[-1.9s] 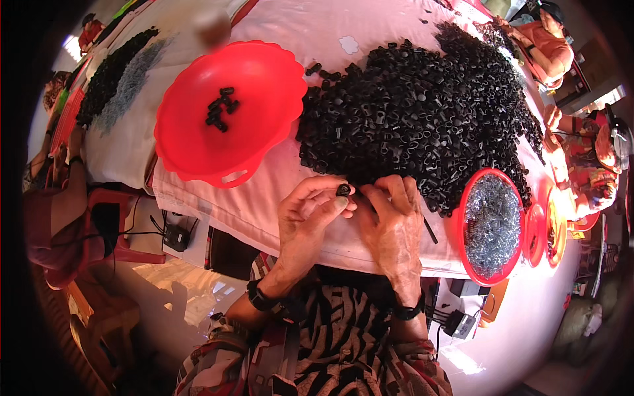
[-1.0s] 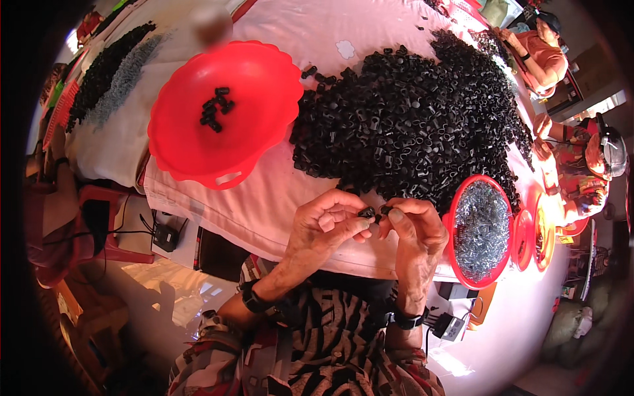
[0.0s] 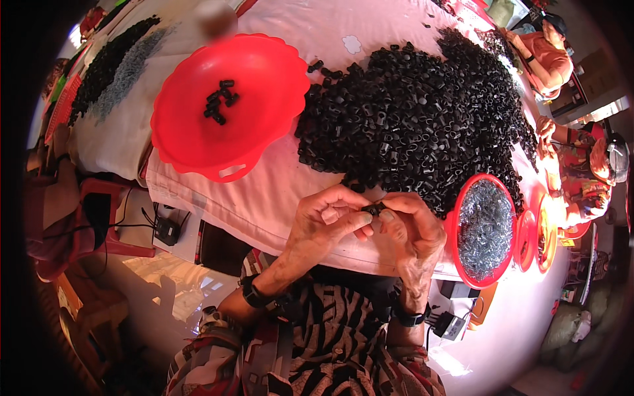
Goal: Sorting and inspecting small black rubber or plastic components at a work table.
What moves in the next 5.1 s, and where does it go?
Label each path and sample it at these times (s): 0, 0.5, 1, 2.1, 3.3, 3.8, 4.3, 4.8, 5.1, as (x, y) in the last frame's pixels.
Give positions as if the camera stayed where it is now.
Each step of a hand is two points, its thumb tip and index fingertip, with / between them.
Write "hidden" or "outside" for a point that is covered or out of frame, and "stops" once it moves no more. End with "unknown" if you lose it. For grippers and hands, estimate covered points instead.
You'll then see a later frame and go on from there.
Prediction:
black plastic cap: hidden hidden hidden hidden (336, 198) (336, 193) (336, 196) (351, 204) (352, 200)
left hand: (364, 218)/(367, 207) (365, 219)/(368, 209) (364, 213)/(369, 206) (367, 207)/(371, 204) (281, 161)/(275, 144) (335, 204)/(335, 186) (323, 202)/(340, 186) (347, 211)/(351, 195) (349, 209)/(352, 191)
right hand: (383, 214)/(386, 204) (384, 212)/(384, 202) (384, 213)/(383, 200) (370, 215)/(384, 195) (396, 225)/(412, 213) (422, 220)/(423, 214) (450, 229)/(455, 225) (463, 240)/(467, 233) (461, 238)/(464, 231)

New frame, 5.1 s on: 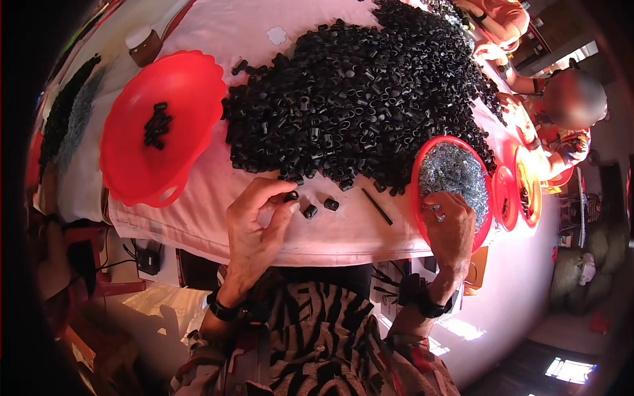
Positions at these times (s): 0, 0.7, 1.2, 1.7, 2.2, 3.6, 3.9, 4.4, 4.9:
black plastic cap: (291, 196) (284, 196) (280, 196) (311, 208) (313, 209) (249, 181) (252, 184) (254, 183) (257, 185)
bunch of small metal springs: (437, 212) (450, 216) (448, 208) (327, 203) hidden hidden hidden hidden hidden
left hand: (293, 205)/(290, 186) (289, 205)/(288, 189) (281, 205)/(282, 184) (307, 220)/(309, 199) (309, 219)/(311, 200) (250, 192)/(248, 171) (253, 193)/(252, 173) (256, 194)/(256, 174) (259, 196)/(257, 174)
right hand: (428, 209)/(429, 202) (442, 204)/(441, 190) (445, 204)/(446, 194) (338, 212)/(341, 195) (324, 210)/(327, 197) (324, 200)/(320, 193) (296, 190)/(292, 185) (295, 196)/(290, 188) (281, 204)/(279, 194)

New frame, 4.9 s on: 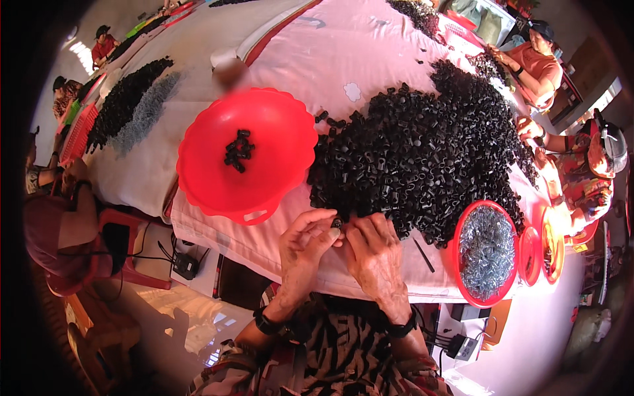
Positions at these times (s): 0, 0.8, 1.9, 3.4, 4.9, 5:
black plastic cap: (337, 224) (369, 236) (369, 247) (370, 243) hidden hidden
small black plastic insert: hidden (376, 226) (373, 242) (372, 243) hidden hidden
left hand: (334, 233)/(335, 214) (362, 244)/(364, 228) (366, 249)/(370, 237) (366, 243)/(365, 244) (416, 363)/(455, 283) (416, 365)/(457, 286)
right hand: (348, 243)/(350, 234) (381, 235)/(382, 221) (378, 244)/(378, 235) (365, 253)/(373, 237) (521, 194)/(507, 177) (522, 194)/(508, 178)

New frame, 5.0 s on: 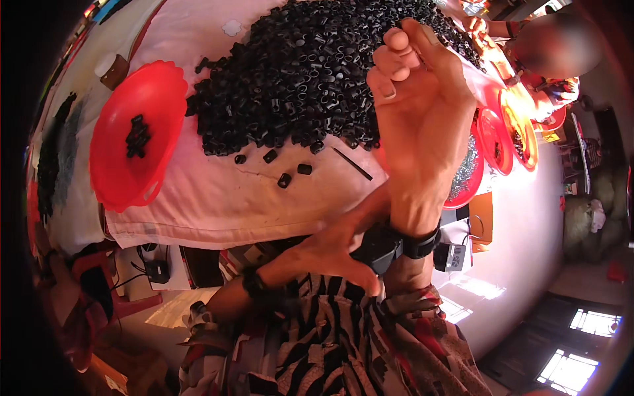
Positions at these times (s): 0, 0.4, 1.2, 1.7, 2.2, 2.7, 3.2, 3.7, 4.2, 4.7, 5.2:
black plastic cap: (284, 180) (284, 180) (284, 180) (284, 180) (284, 180) (276, 169) hidden hidden hidden hidden hidden
black plastic cap: (304, 169) (304, 169) (304, 169) (304, 169) (304, 169) (288, 160) hidden hidden hidden hidden hidden
left hand: (380, 300)/(404, 187) (403, 275)/(405, 203) (416, 265)/(403, 204) (348, 240)/(361, 220) (242, 178)/(220, 150) (257, 173)/(228, 136) (275, 175)/(255, 137) (253, 180)/(237, 141) (280, 159)/(257, 122) (290, 165)/(290, 138) (290, 165)/(302, 140)
right hand: (434, 38)/(404, 24) (351, 47)/(352, 46) (313, 79)/(315, 74) (355, 142)/(348, 144) (326, 183)/(329, 165) (292, 175)/(296, 153) (312, 176)/(313, 158) (317, 180)/(318, 164) (315, 180)/(315, 162) (307, 178)/(308, 167) (317, 165)/(316, 148)

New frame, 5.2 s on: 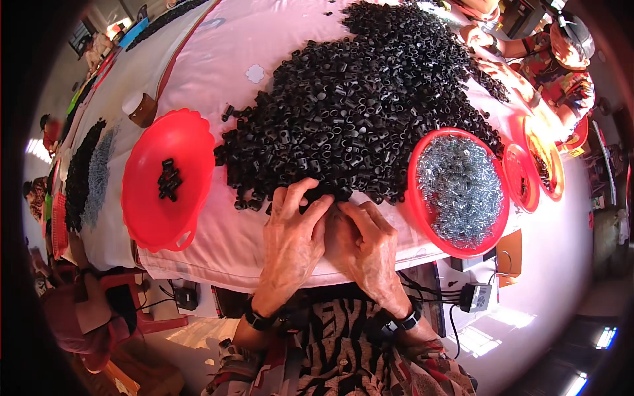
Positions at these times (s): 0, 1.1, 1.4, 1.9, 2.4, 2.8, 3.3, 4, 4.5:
left hand: (319, 219)/(330, 196) (321, 205)/(312, 157) (319, 204)/(312, 154) (322, 205)/(320, 157) (320, 212)/(324, 171) (324, 219)/(325, 183) (323, 229)/(327, 192) (317, 213)/(315, 178) (316, 183)/(312, 152)
right hand: (345, 221)/(344, 204) (344, 214)/(347, 197) (343, 214)/(346, 197) (345, 215)/(346, 196) (345, 216)/(349, 197) (349, 219)/(352, 197) (352, 217)/(355, 196) (351, 220)/(352, 200) (349, 219)/(350, 200)

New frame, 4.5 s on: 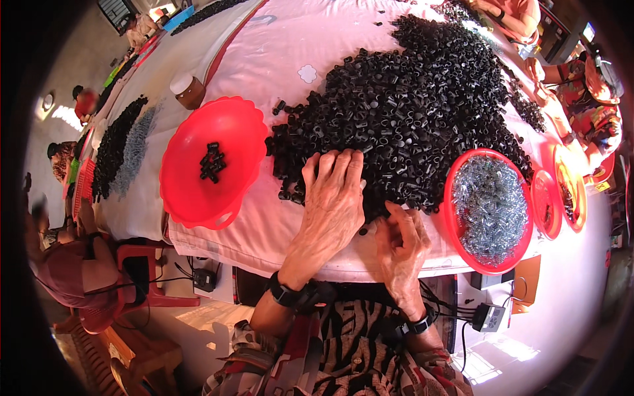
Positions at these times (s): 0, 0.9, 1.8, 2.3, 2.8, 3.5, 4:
left hand: (358, 185)/(359, 155) (350, 216)/(359, 195) (356, 202)/(349, 177) (332, 211)/(336, 200) (360, 233)/(364, 227) (339, 248)/(329, 232) (333, 227)/(326, 218)
right hand: (384, 223)/(388, 204) (367, 232)/(377, 212) (371, 227)/(377, 212) (375, 227)/(378, 212) (375, 236)/(376, 223) (386, 232)/(390, 223) (386, 229)/(390, 221)

